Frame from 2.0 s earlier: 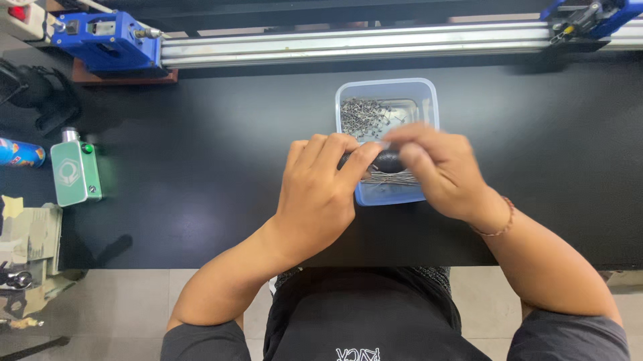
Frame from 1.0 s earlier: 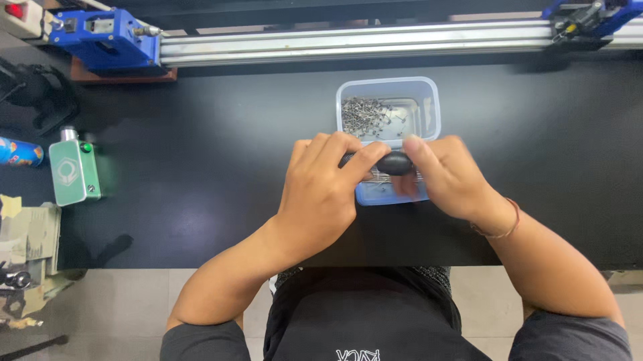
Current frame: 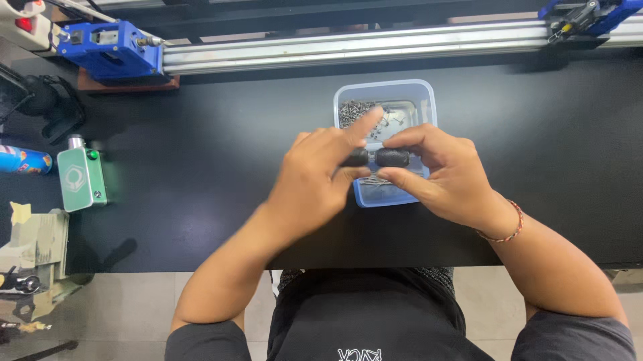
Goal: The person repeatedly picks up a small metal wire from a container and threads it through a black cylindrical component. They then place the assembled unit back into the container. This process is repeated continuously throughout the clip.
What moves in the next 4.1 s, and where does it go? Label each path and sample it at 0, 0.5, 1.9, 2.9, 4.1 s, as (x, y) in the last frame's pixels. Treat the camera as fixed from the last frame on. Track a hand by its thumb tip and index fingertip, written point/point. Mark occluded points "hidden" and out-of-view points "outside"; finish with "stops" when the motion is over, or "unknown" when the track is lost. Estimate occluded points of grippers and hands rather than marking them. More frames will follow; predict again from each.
black coiling tool with metal rod: (355, 157) (323, 128) (359, 162) (360, 162) (364, 169)
black cylindrical winding cap: (392, 157) hidden (431, 158) (407, 162) (393, 168)
left hand: (353, 151)/(373, 117) (328, 134)/(331, 94) (364, 169)/(369, 155) (354, 156)/(367, 149) (359, 164)/(374, 156)
right hand: (383, 172)/(389, 145) (398, 179)/(409, 183) (422, 165)/(410, 143) (413, 182)/(417, 163) (393, 176)/(396, 155)

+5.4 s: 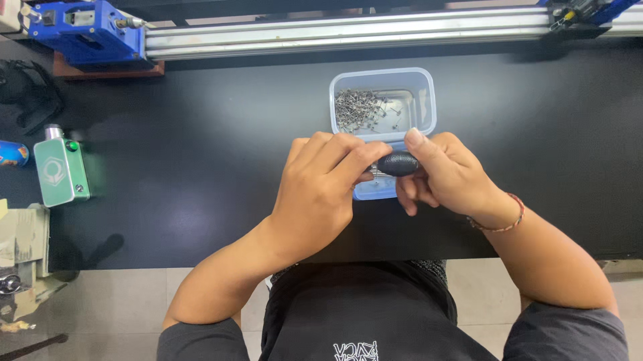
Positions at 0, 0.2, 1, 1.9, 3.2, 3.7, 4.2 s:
black coiling tool with metal rod: (364, 167) (339, 157) (346, 168) (314, 117) (351, 182) (355, 158) (353, 156)
black cylindrical winding cap: (398, 163) (391, 158) (418, 162) hidden hidden (420, 157) (380, 153)
thin metal wire: hidden hidden hidden hidden (398, 144) (359, 120) (357, 119)
left hand: (364, 160)/(385, 153) (352, 159)/(375, 149) (366, 184)/(365, 115) (319, 124)/(319, 81) (369, 198)/(374, 180) (363, 166)/(367, 150) (356, 163)/(361, 148)
right hand: (406, 136)/(415, 203) (396, 166)/(391, 141) (387, 168)/(374, 166) (383, 183)/(402, 174) (388, 169)/(385, 173) (421, 166)/(409, 159) (387, 171)/(386, 152)

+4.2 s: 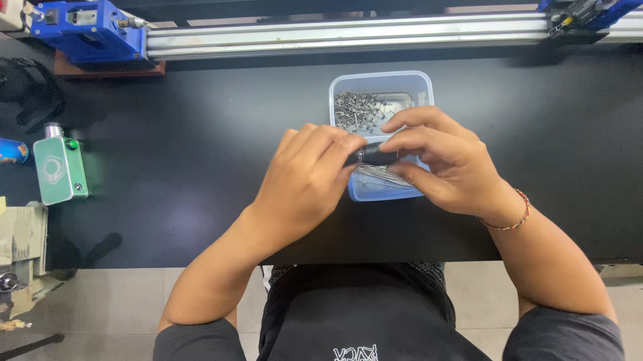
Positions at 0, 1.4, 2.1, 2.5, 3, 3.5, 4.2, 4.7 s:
black coiling tool with metal rod: (353, 156) (336, 157) (354, 162) (336, 158) (309, 117) (330, 137) (353, 179) (354, 158)
black cylindrical winding cap: (380, 154) (384, 160) (387, 159) (385, 161) (428, 141) hidden hidden (415, 163)
thin metal wire: hidden hidden hidden hidden hidden hidden (381, 169) (360, 122)
left hand: (355, 164)/(360, 149) (331, 157)/(368, 148) (358, 159)/(368, 122) (337, 159)/(367, 152) (300, 119)/(325, 79) (331, 144)/(343, 102) (371, 194)/(376, 180) (356, 160)/(363, 150)
right hand: (386, 172)/(386, 154) (393, 163)/(387, 135) (383, 175)/(388, 149) (384, 175)/(384, 144) (419, 150)/(423, 144) (388, 167)/(412, 171) (398, 161)/(388, 172) (425, 176)/(403, 171)

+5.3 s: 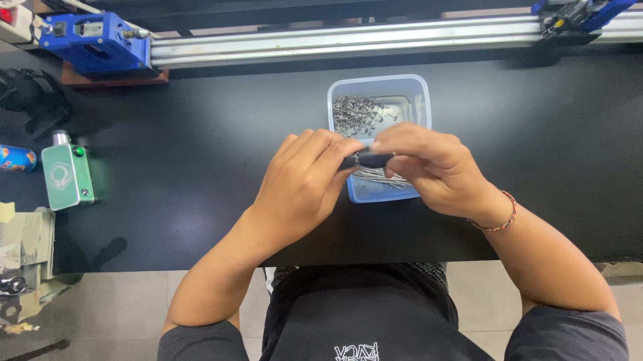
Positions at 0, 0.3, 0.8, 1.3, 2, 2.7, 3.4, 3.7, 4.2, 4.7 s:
black coiling tool with metal rod: (349, 160) (345, 162) (354, 163) (332, 159) (352, 164) (338, 150) (328, 158) (344, 184) (349, 191) (352, 180)
black cylindrical winding cap: (376, 158) (379, 157) (382, 160) (380, 161) (383, 163) (393, 150) hidden hidden hidden hidden
thin metal wire: hidden hidden hidden hidden hidden hidden hidden (376, 167) (386, 157) (373, 170)
left hand: (352, 164)/(359, 148) (355, 165)/(350, 151) (349, 158)/(362, 151) (339, 155)/(363, 150) (347, 159)/(363, 119) (354, 164)/(356, 103) (330, 163)/(347, 124) (359, 196)/(370, 177) (371, 212)/(373, 186) (369, 192)/(379, 175)
right hand: (388, 164)/(377, 150) (384, 167)/(370, 147) (381, 172)/(384, 150) (382, 179)/(385, 148) (393, 150)/(399, 188) (380, 163)/(387, 144) (393, 170)/(406, 172) (394, 172)/(394, 170) (385, 181)/(376, 189) (385, 165)/(381, 174)

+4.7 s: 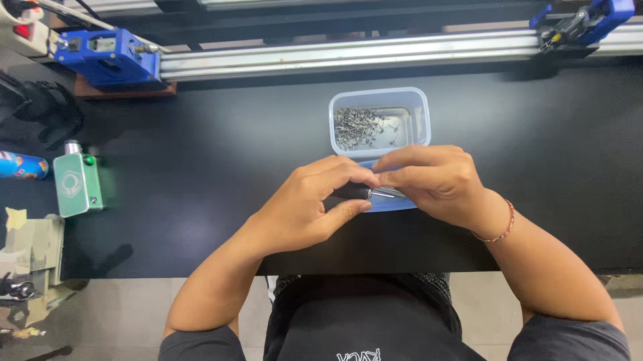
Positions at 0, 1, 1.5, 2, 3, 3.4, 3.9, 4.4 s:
black coiling tool with metal rod: (352, 191) (357, 161) (361, 158) (353, 162) (352, 156) (362, 161) (356, 159) (332, 132)
black cylindrical winding cap: hidden (407, 157) (395, 154) (400, 156) (395, 158) (401, 162) (397, 158) hidden
thin metal wire: (373, 180) (367, 130) (375, 153) (383, 176) hidden hidden hidden hidden
left hand: (368, 202)/(378, 187) (363, 168)/(368, 142) (368, 169)/(380, 142) (372, 170)/(384, 152) (370, 163)/(388, 143) (376, 169)/(393, 144) (372, 168)/(377, 123) (345, 147)/(350, 99)
right hand: (385, 176)/(380, 184) (415, 166)/(413, 148) (412, 161)/(387, 162) (418, 129)/(397, 165) (411, 139)/(405, 185) (413, 133)/(415, 196) (391, 172)/(394, 145) (391, 183)/(396, 183)

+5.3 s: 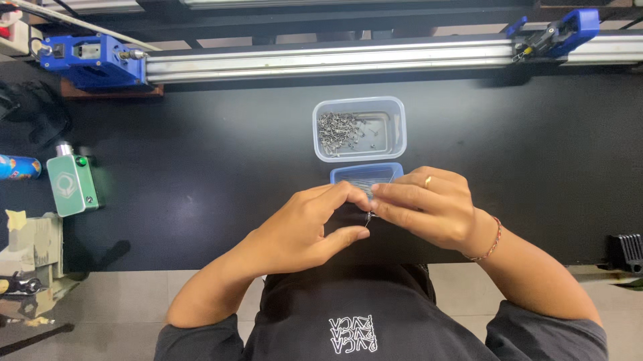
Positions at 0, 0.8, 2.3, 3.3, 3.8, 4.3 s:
black coiling tool with metal rod: (347, 216) (343, 178) (336, 170) (328, 172) (300, 139) (306, 179)
black cylindrical winding cap: hidden (387, 178) (381, 175) (374, 176) (398, 160) hidden
thin metal wire: (373, 203) (348, 147) hidden hidden hidden hidden
left hand: (366, 238)/(369, 211) (346, 182)/(354, 164) (344, 171)/(368, 163) (330, 171)/(360, 164) (321, 165)/(325, 106) (316, 188)/(315, 138)
right hand: (378, 211)/(377, 211) (391, 185)/(389, 153) (393, 150)/(395, 211) (388, 154)/(386, 205) (378, 169)/(387, 160) (379, 186)/(384, 188)

